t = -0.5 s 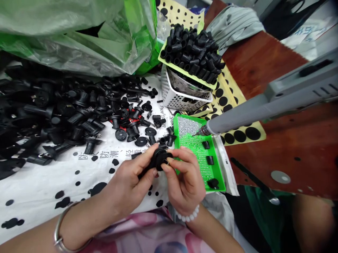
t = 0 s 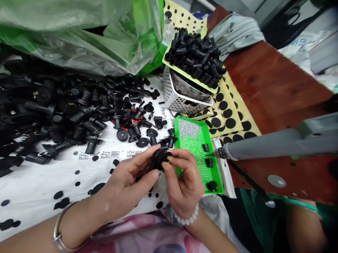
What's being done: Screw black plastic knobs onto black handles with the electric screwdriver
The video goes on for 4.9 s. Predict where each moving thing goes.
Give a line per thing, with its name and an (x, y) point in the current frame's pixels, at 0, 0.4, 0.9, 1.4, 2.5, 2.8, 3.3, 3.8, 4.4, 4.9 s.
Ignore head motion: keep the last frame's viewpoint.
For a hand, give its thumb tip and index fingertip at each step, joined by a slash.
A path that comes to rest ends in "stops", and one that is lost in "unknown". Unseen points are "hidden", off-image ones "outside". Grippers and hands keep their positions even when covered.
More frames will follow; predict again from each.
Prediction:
grey electric screwdriver: (290, 143) (290, 143) (290, 143) (290, 143) (273, 132) (265, 131) (260, 131) (263, 133) outside (322, 159)
black plastic handle: (155, 164) (149, 164) (155, 165) (154, 169) (168, 180) stops
black plastic knob: (164, 157) (159, 165) (162, 167) (162, 154) hidden hidden hidden hidden hidden hidden
left hand: (158, 171)/(163, 148) (151, 163)/(158, 150) (149, 172)/(163, 154) (159, 154)/(162, 148) (175, 168)/(173, 161) (176, 169)/(170, 161) (176, 168)/(167, 160) (177, 169)/(168, 159) (175, 166)/(171, 160) (178, 166)/(173, 159)
right hand: (168, 165)/(168, 163) (163, 173)/(162, 167) (167, 169)/(167, 160) (244, 143)/outside (236, 131)/(239, 124) (229, 131)/(233, 124) (224, 132)/(230, 124) (228, 133)/(233, 125) (279, 152)/(270, 128) (251, 158)/(234, 132)

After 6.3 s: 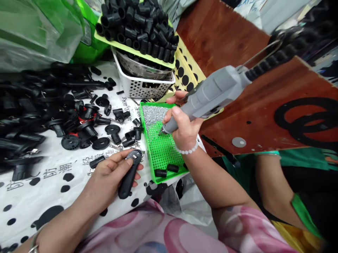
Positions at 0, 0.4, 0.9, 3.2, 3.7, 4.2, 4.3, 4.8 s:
grey electric screwdriver: (209, 96) (206, 98) (248, 90) hidden hidden hidden hidden hidden
black plastic knob: hidden hidden hidden hidden hidden outside outside (23, 182)
left hand: (136, 158)/(135, 153) (135, 158)/(135, 154) (141, 165)/(135, 150) unknown
right hand: (174, 107)/(179, 95) (172, 108)/(177, 96) (192, 103)/(194, 85) unknown

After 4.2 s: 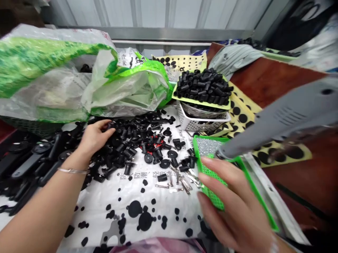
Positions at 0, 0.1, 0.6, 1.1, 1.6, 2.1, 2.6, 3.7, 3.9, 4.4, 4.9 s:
black plastic knob: (107, 127) (100, 126) (135, 175) (139, 180) (145, 185) stops
black plastic knob: hidden hidden hidden (176, 144) (172, 167) (169, 199) (171, 202) (154, 173) (159, 167) (157, 173) (159, 171)
black plastic handle: hidden hidden hidden hidden hidden hidden (136, 120) (141, 184) (144, 186) (148, 189) (155, 188)
left hand: (114, 128)/(110, 121) (110, 129)/(104, 119) (135, 181)/(137, 166) (138, 187)/(140, 172) (136, 166)/(139, 156) (143, 123)/(141, 119) (140, 122)/(139, 118) (147, 157)/(153, 164) (145, 164)/(153, 161) (155, 183)/(153, 162) (160, 184)/(158, 162)
right hand: (199, 191)/(191, 175) (190, 176)/(182, 162) (182, 149)/(180, 146) (178, 147)/(173, 145) (177, 170)/(174, 164) (173, 204)/(166, 199) (174, 206)/(168, 201) (159, 173)/(159, 167) (164, 169)/(164, 163) (163, 176)/(161, 170) (163, 173)/(162, 171)

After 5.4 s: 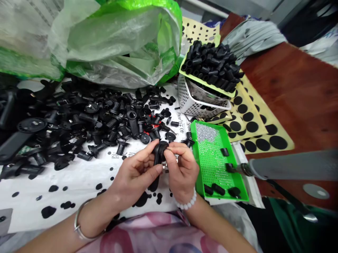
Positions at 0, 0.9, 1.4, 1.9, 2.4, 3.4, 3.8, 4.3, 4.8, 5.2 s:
grey electric screwdriver: (301, 167) (301, 167) (301, 150) (302, 132) (314, 139) outside outside outside (330, 158) (331, 168)
black plastic knob: (163, 150) (168, 172) (187, 156) hidden hidden hidden hidden hidden hidden hidden
black plastic handle: (156, 167) (157, 171) (180, 163) (178, 183) (180, 184) (179, 181) (181, 182) stops
left hand: (162, 166)/(159, 141) (158, 174)/(167, 156) (178, 170)/(185, 149) (190, 171)/(191, 163) (192, 173)/(188, 167) (192, 170)/(184, 164) (190, 170)/(186, 164) (194, 170)/(188, 167) stops
right hand: (169, 153)/(170, 153) (176, 170)/(172, 157) (167, 161)/(162, 144) (250, 124)/(251, 116) (244, 136)/(246, 128) (273, 143)/(273, 130) (277, 158)/(266, 138) (261, 158)/(247, 136) (239, 154)/(235, 142) (239, 160)/(242, 147)

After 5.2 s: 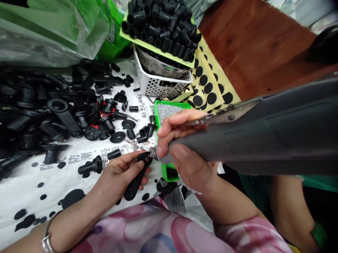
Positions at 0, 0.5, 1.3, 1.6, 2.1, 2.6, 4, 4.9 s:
grey electric screwdriver: (259, 134) (311, 132) (220, 107) (222, 106) (231, 106) hidden hidden (231, 106)
left hand: (149, 161)/(148, 156) (145, 160)/(143, 153) (143, 158)/(142, 153) (142, 158)/(142, 153) (146, 163)/(141, 150) (154, 164)/(145, 149) (155, 164)/(150, 156) (153, 164)/(142, 151)
right hand: (169, 144)/(172, 125) (196, 143)/(193, 113) (185, 115)/(189, 103) (184, 114)/(190, 102) (191, 114)/(197, 101) (199, 153)/(193, 115) (170, 161)/(169, 121) (192, 114)/(197, 102)

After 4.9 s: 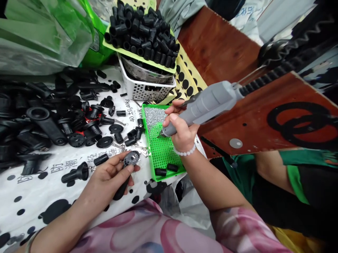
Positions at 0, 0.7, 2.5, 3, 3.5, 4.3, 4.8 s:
grey electric screwdriver: (203, 107) (238, 108) hidden hidden (225, 109) stops
left hand: (140, 165)/(131, 154) (138, 167)/(134, 154) outside outside outside outside/(7, 169) (4, 178)/(29, 164)
right hand: (172, 115)/(176, 104) (190, 116)/(189, 98) unknown

